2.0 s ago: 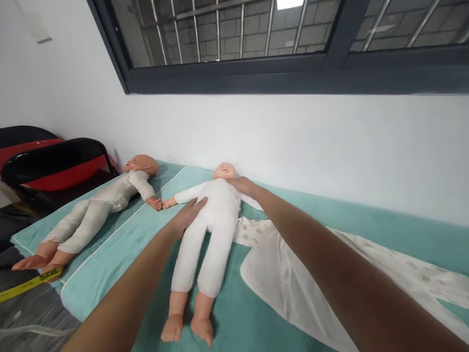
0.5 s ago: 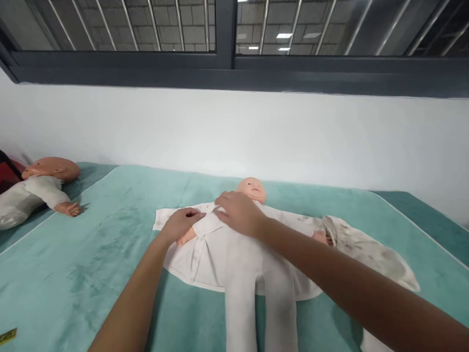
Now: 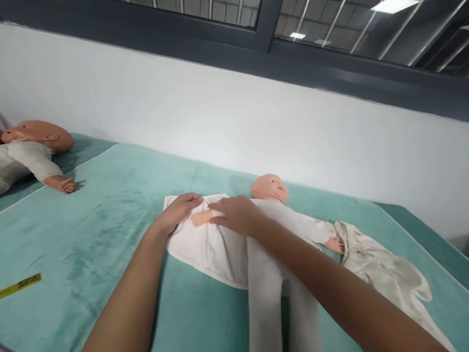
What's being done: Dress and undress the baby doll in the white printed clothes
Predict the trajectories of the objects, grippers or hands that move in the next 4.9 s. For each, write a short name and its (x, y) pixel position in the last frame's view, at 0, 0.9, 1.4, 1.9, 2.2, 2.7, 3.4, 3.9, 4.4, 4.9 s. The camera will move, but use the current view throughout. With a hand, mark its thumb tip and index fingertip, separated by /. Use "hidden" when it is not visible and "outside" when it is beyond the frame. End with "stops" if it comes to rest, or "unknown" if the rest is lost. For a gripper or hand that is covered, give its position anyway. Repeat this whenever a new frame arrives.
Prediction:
baby doll with white cloth body: (280, 249) (275, 247) (259, 249) (243, 251) (243, 245) (248, 246) (241, 239) (230, 237) (228, 236) (239, 243)
white printed baby shirt: (224, 249) (226, 236) (219, 232) (277, 264) (273, 259) (277, 255) (288, 262) (269, 247) (285, 254) (267, 233)
left hand: (207, 200)/(201, 207) (219, 213)/(219, 208) (240, 213)/(236, 213) (318, 253)/(304, 244) (259, 226)/(251, 217) (280, 218)/(272, 208) (298, 219)/(304, 211) (282, 212)/(287, 212) (283, 219)/(283, 206) (265, 199)/(273, 201)
right hand: (212, 218)/(212, 210) (311, 237)/(308, 259) unknown

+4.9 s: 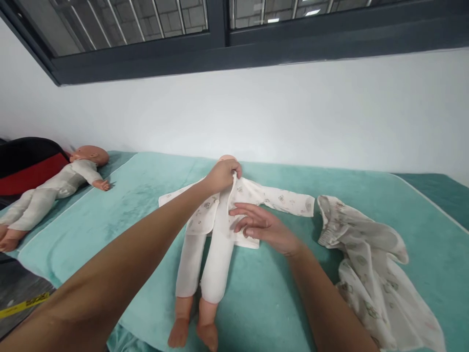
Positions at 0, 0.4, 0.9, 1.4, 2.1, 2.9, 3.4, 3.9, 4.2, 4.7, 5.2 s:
white printed baby shirt: (236, 207) (224, 207) (220, 203) (220, 203) (221, 203) (222, 204) (222, 204) (214, 209) (217, 258) stops
white printed baby pants: (375, 269) (375, 269) (375, 269) (375, 269) (375, 269) (384, 265) (384, 248) (307, 239) (201, 224) (191, 254) (201, 268)
left hand: (232, 178)/(240, 180) (211, 187)/(213, 178) (185, 202)/(191, 200) (177, 205)/(180, 197) (158, 197)/(161, 194) (155, 199)/(157, 192) (160, 193)/(160, 191) (157, 205)/(158, 198) (183, 258)/(169, 225) (161, 218)/(176, 211) (182, 281)/(205, 249)
right hand: (247, 232)/(235, 207) (252, 210)/(247, 208) (247, 216)/(251, 221) (247, 222)/(249, 218) (229, 250)/(236, 250) (333, 277)/(358, 261) (351, 239)/(357, 232) (297, 229)/(285, 219) (216, 219)/(209, 204) (186, 250)/(182, 238) (176, 206)/(202, 207)

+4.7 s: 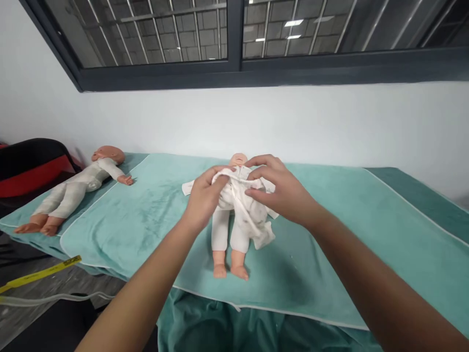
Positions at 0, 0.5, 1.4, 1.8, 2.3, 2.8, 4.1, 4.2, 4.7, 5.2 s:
white printed baby pants: (245, 200) (255, 207) (236, 194) (229, 208) (232, 208) (237, 214) (220, 297) (222, 290) (230, 294) (228, 256)
left hand: (229, 177)/(235, 175) (254, 202)/(256, 194) (233, 170)/(237, 174) (215, 161)/(227, 168) (232, 193)/(234, 177) (227, 200)/(234, 188) (228, 273)/(232, 265) (228, 265)/(231, 261) (237, 285)/(240, 267) (234, 223)/(237, 220)
right hand: (249, 192)/(247, 185) (256, 159)/(258, 167) (247, 156)/(235, 166) (232, 182)/(228, 190) (240, 174)/(224, 187) unknown

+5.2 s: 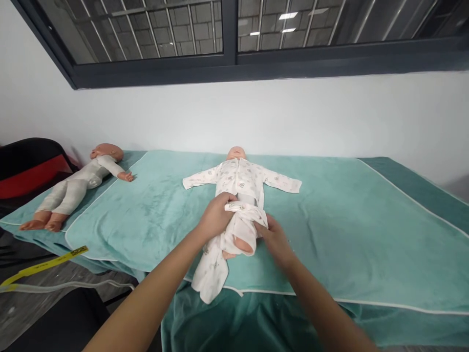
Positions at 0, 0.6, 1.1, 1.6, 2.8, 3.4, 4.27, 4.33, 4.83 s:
white printed baby pants: (231, 240) (233, 229) (232, 224) (231, 227) (236, 229) (240, 228) (235, 227) (236, 226) (232, 252)
left hand: (235, 211)/(238, 208) (229, 191)/(222, 195) (237, 193)/(232, 187) (239, 201)/(236, 201) (242, 210)/(242, 202) (236, 207)/(240, 205) (225, 200)/(230, 197) (225, 202)/(229, 199) (219, 247)/(212, 238)
right hand: (253, 222)/(251, 215) (259, 211)/(256, 209) (247, 200)/(248, 196) (244, 197)/(249, 197) (241, 203)/(236, 200) (238, 200)/(231, 195) (229, 208)/(224, 205) (228, 213)/(224, 208) (225, 229)/(225, 226)

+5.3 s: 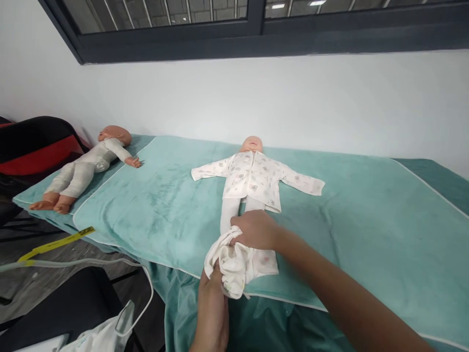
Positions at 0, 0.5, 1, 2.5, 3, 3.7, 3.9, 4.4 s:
white printed baby pants: (238, 260) (239, 249) (240, 231) (243, 243) (246, 226) (245, 211) (247, 212) (250, 211)
left hand: (225, 255)/(225, 242) (222, 238)/(219, 229) (215, 199)/(217, 207) (225, 227)/(227, 223) (230, 183)/(228, 186) (233, 167)/(231, 171) (231, 159)/(231, 165) (231, 184)/(232, 183)
right hand: (232, 243)/(239, 234) (237, 238)/(237, 231) (242, 214)/(242, 214) (256, 228)/(260, 228) (264, 191)/(263, 194) (261, 168)/(263, 173) (261, 165)/(257, 163) (264, 166)/(269, 169)

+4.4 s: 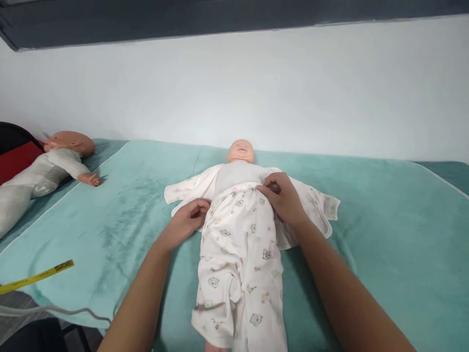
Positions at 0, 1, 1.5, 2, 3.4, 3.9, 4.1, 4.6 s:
white printed baby pants: (240, 259) (237, 271) (239, 267) (245, 271) (245, 248) stops
left hand: (212, 217)/(214, 214) (210, 227)/(216, 207) (213, 223)/(212, 213) (223, 200)/(220, 199) (221, 181)/(218, 185) (225, 175)/(221, 184) (218, 168)/(217, 176) (216, 179)/(223, 174)
right hand: (259, 188)/(265, 190) (268, 216)/(262, 205) (264, 213)/(264, 209) (268, 207)/(270, 198) (263, 177)/(267, 184) (256, 178)/(260, 183) (259, 170)/(263, 176) (265, 175)/(263, 171)

